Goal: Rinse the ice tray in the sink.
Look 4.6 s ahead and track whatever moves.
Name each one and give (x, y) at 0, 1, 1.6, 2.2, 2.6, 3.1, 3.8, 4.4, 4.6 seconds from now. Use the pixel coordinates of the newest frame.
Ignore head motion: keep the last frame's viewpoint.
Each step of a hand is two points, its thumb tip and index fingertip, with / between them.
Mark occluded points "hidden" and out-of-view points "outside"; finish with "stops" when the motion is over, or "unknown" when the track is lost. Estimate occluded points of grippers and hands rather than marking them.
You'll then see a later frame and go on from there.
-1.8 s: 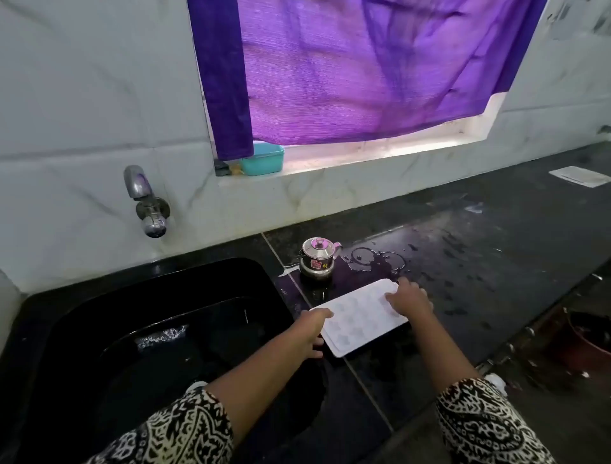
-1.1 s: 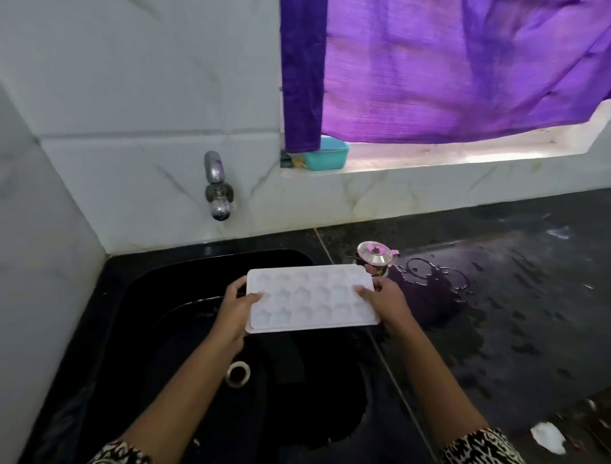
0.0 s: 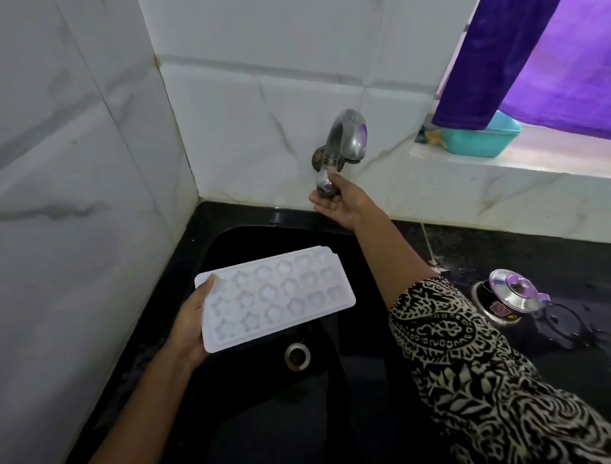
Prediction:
white ice tray: (274, 297) (255, 309) (273, 298) (272, 299) (272, 302) (276, 296) (274, 305) (270, 298) (272, 293)
left hand: (215, 275)/(247, 279) (185, 282)/(230, 285) (200, 273)/(249, 274) (198, 273)/(244, 272) (198, 274)/(245, 273) (196, 271)/(247, 268) (198, 277)/(247, 275) (190, 280)/(241, 275) (195, 278)/(245, 271)
right hand: (325, 172)/(319, 185) (353, 239)/(346, 237) (318, 263)/(318, 251) (313, 268)/(317, 252) (325, 262)/(323, 255) (312, 267)/(318, 248) (329, 261)/(325, 257) (340, 272)/(335, 262) (317, 268)/(321, 257)

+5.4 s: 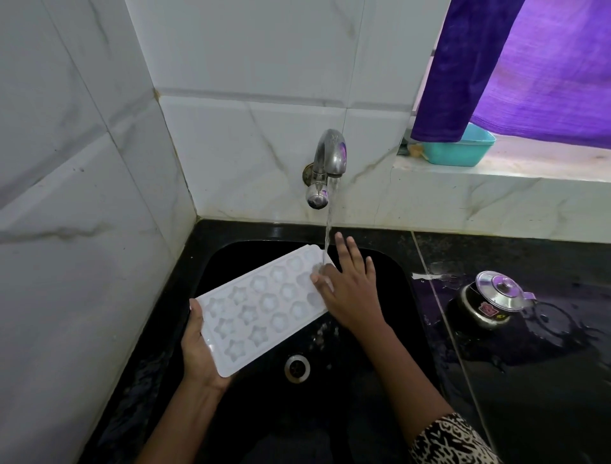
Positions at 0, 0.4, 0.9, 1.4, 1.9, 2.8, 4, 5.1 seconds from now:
white ice tray: (270, 307) (266, 302) (267, 305) (265, 307) (266, 303) (261, 298) (262, 292) (265, 302)
left hand: (194, 297)/(241, 287) (191, 294)/(238, 284) (190, 297)/(238, 287) (191, 298)/(238, 286) (192, 298)/(238, 286) (182, 300)/(230, 283) (181, 293)/(228, 277) (190, 301)/(239, 284)
right hand: (315, 273)/(319, 273) (306, 279)/(309, 263) (308, 273)/(311, 264) (315, 267)/(315, 271) (302, 279)/(308, 260) (306, 283)/(311, 270) (307, 276)/(311, 263) (319, 284)/(318, 276)

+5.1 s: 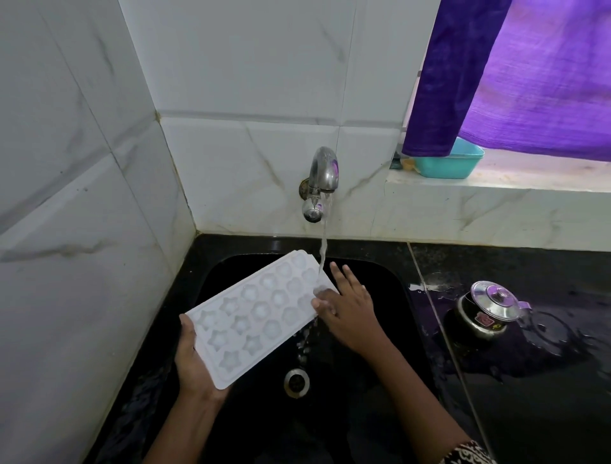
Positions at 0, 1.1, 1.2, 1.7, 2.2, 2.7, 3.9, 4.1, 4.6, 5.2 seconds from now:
white ice tray: (263, 315) (293, 318) (291, 315) (295, 320) (292, 317) (297, 319) (314, 328) (306, 325) (289, 317) (288, 308)
left hand: (188, 316)/(237, 297) (227, 306)/(273, 298) (226, 305)/(273, 293) (232, 308)/(278, 299) (222, 307)/(269, 295) (227, 304)/(274, 295) (239, 324)/(291, 309) (229, 324)/(282, 305) (216, 311)/(265, 295) (216, 298)/(265, 287)
right hand: (316, 297)/(315, 289) (306, 280)/(313, 276) (300, 289)/(306, 273) (314, 279)/(318, 276) (309, 289)/(310, 273) (311, 281)/(314, 275) (312, 283)/(317, 277) (314, 293)/(315, 273) (310, 296)/(314, 283) (311, 286)/(321, 280)

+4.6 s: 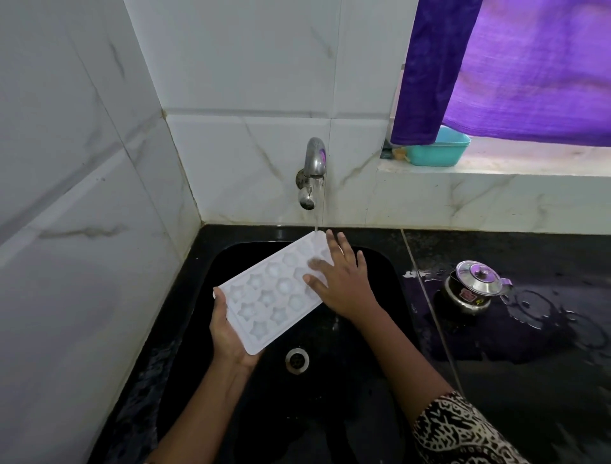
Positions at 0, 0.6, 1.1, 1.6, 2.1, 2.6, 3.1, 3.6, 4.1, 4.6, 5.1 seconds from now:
white ice tray: (284, 291) (284, 283) (284, 282) (286, 280) (282, 276) (276, 274) (274, 274) (278, 276) (277, 274) (277, 271) (280, 280)
left hand: (219, 285)/(263, 273) (219, 274)/(263, 265) (217, 274)/(261, 261) (221, 273)/(262, 264) (216, 271)/(258, 261) (209, 271)/(253, 257) (209, 274)/(252, 258) (214, 279)/(255, 265) (213, 274)/(253, 261) (213, 272)/(257, 257) (217, 280)/(256, 268)
right hand: (304, 274)/(309, 263) (304, 263)/(315, 260) (309, 269)/(311, 256) (303, 263)/(309, 254) (315, 263)/(311, 249) (330, 261)/(329, 249) (303, 275)/(308, 265) (303, 270)/(309, 265) (314, 268)/(317, 269) (302, 275)/(310, 263) (310, 269)/(317, 271)

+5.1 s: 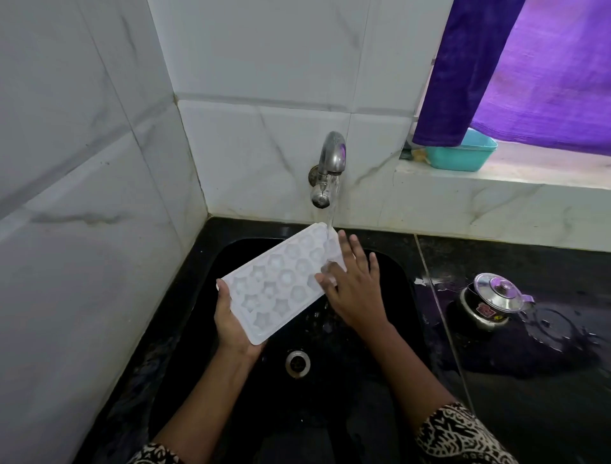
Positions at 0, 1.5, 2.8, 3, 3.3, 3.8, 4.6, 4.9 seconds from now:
white ice tray: (287, 281) (323, 289) (313, 291) (311, 288) (314, 288) (317, 294) (314, 298) (314, 299)
left hand: (221, 277)/(263, 266) (259, 276)/(305, 268) (252, 276)/(296, 269) (252, 273)/(297, 267) (253, 274)/(297, 269) (255, 279)/(300, 273) (252, 283)/(296, 277) (253, 282)/(296, 277)
right hand: (320, 272)/(326, 274) (310, 272)/(322, 263) (315, 265)/(322, 268) (308, 272)/(314, 260) (310, 272)/(315, 261) (308, 271)/(317, 267) (319, 272)/(320, 272) (317, 276)/(318, 272)

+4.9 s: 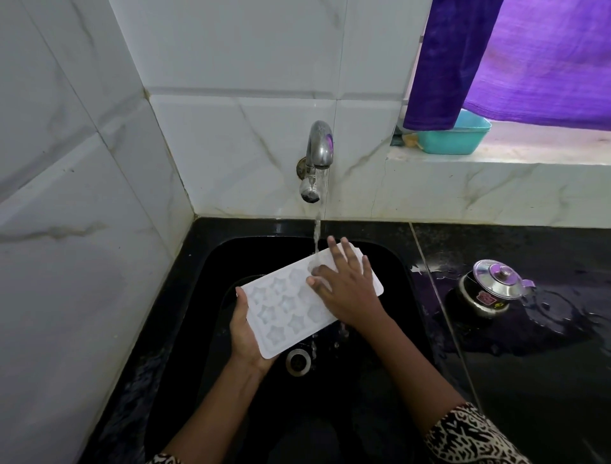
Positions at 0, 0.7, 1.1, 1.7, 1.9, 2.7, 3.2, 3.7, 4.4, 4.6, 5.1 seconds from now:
white ice tray: (309, 298) (309, 286) (301, 282) (301, 280) (301, 283) (299, 284) (303, 279) (299, 283) (291, 276) stops
left hand: (244, 286)/(289, 277) (243, 277)/(287, 266) (236, 278)/(282, 265) (236, 275)/(282, 262) (235, 276)/(278, 266) (233, 277)/(280, 265) (236, 274)/(280, 264) (234, 277)/(274, 267) (225, 275)/(265, 263) stops
right hand: (311, 276)/(312, 270) (317, 271)/(323, 273) (300, 283)/(310, 269) (298, 280)/(308, 267) (302, 272)/(312, 269) (308, 276)/(311, 270) (299, 278)/(307, 267) (322, 269)/(325, 263) (309, 276)/(317, 279) (308, 282)/(313, 276) (302, 285)/(310, 274)

